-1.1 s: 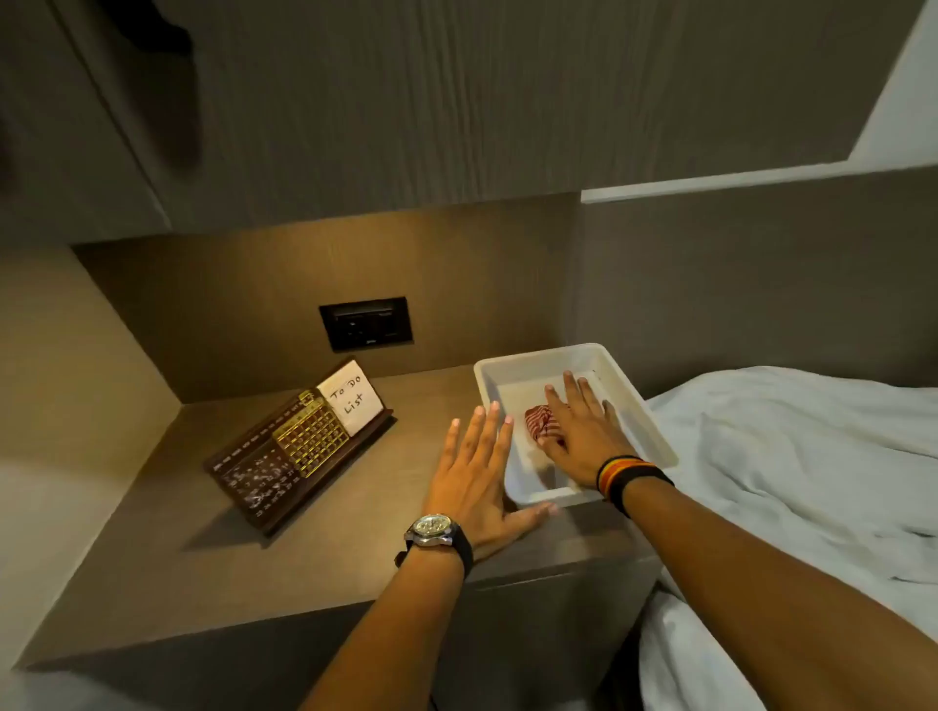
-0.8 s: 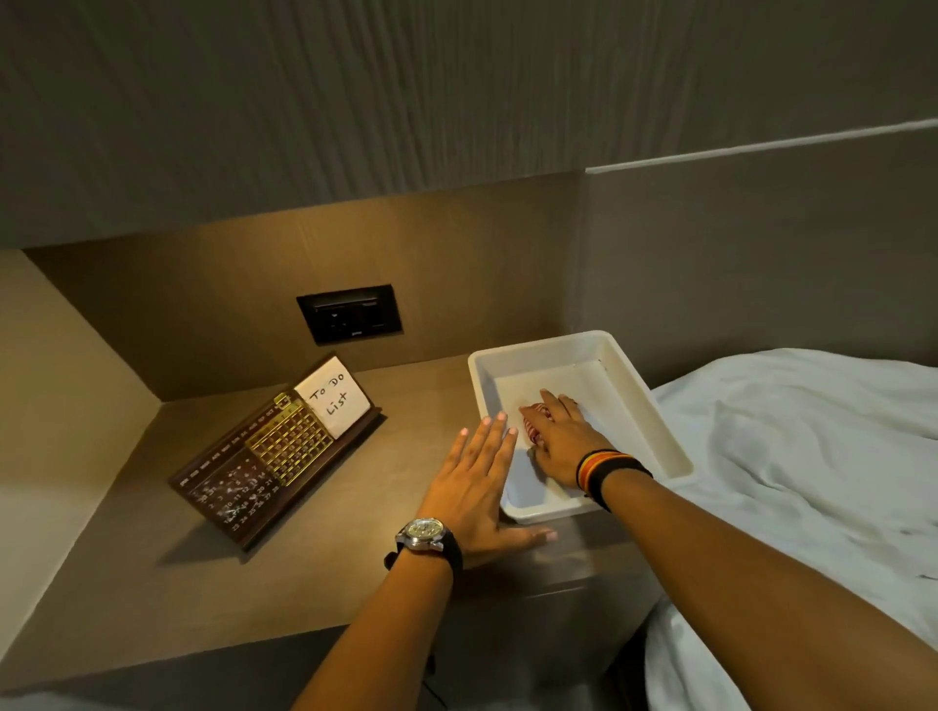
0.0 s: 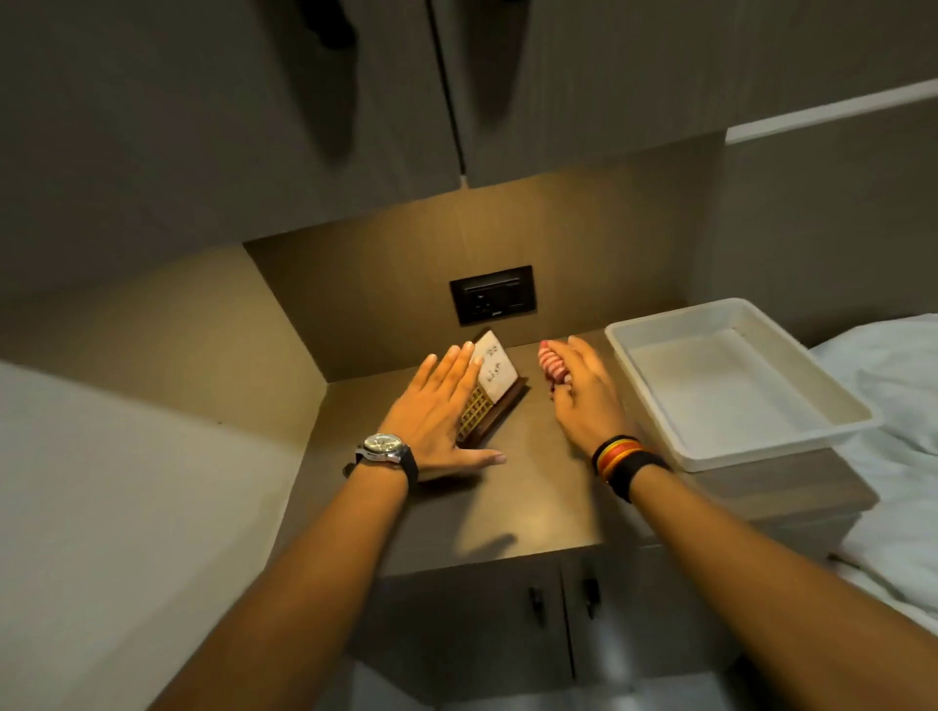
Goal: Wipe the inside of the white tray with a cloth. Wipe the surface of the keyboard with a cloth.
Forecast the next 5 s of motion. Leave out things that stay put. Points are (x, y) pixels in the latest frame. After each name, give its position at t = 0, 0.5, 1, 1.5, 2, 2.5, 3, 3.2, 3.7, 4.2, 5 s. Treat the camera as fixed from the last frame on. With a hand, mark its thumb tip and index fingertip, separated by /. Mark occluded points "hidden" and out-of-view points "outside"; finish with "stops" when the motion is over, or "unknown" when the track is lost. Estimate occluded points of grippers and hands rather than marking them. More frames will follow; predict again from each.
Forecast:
red and white striped cloth: (554, 364) (454, 426) (434, 436) (437, 449) (457, 439) (458, 434) (444, 457) (463, 429) (457, 441) (496, 397) (458, 429)
brown keyboard-like desk calendar with to-do note: (472, 403) (451, 405) (454, 406) (457, 403) (463, 402) (468, 399) (465, 403) (467, 399) (466, 399) (470, 406) (478, 391)
left hand: (498, 456)/(469, 356) (409, 479)/(418, 371) (417, 468)/(426, 373) (425, 469)/(426, 376) (431, 471)/(432, 374) (439, 468)/(437, 373) (436, 468)/(434, 373) (441, 467)/(438, 372) (441, 468)/(435, 373) (460, 480)/(444, 365) (467, 471)/(443, 367)
right hand: (560, 391)/(546, 347) (440, 442)/(453, 403) (417, 467)/(424, 419) (426, 483)/(424, 434) (447, 466)/(448, 419) (446, 460)/(452, 419) (436, 491)/(435, 443) (452, 453)/(453, 411) (447, 471)/(447, 425) (497, 422)/(487, 385) (459, 456)/(453, 412)

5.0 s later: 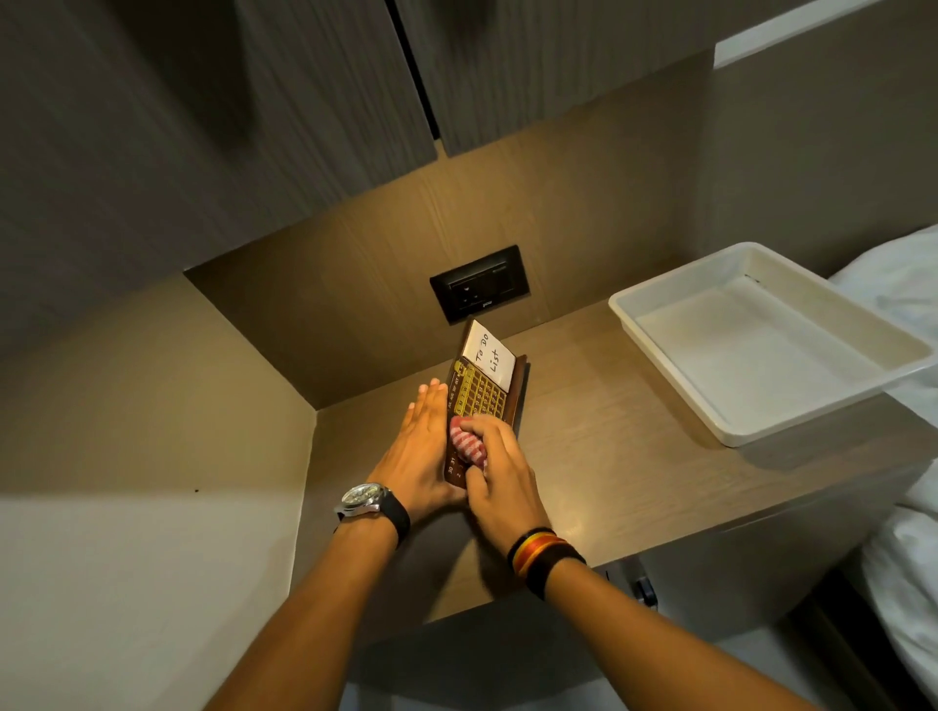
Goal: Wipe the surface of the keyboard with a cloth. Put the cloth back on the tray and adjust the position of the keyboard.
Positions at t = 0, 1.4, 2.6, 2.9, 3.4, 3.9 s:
red and white striped cloth: (467, 441) (477, 476) (708, 346) (722, 333) stops
brown keyboard-like desk calendar with to-do note: (484, 399) (483, 403) (506, 402) (506, 402) (499, 401) (490, 407)
left hand: (488, 491)/(440, 379) (487, 478)/(443, 377) (781, 454)/(682, 332) (757, 430)/(642, 342) (568, 444)/(486, 449) (448, 441)/(419, 460)
right hand: (475, 476)/(460, 429) (486, 509)/(460, 464) (707, 370)/(699, 320) (677, 326)/(666, 282) (515, 346)/(517, 325) (511, 326)/(509, 339)

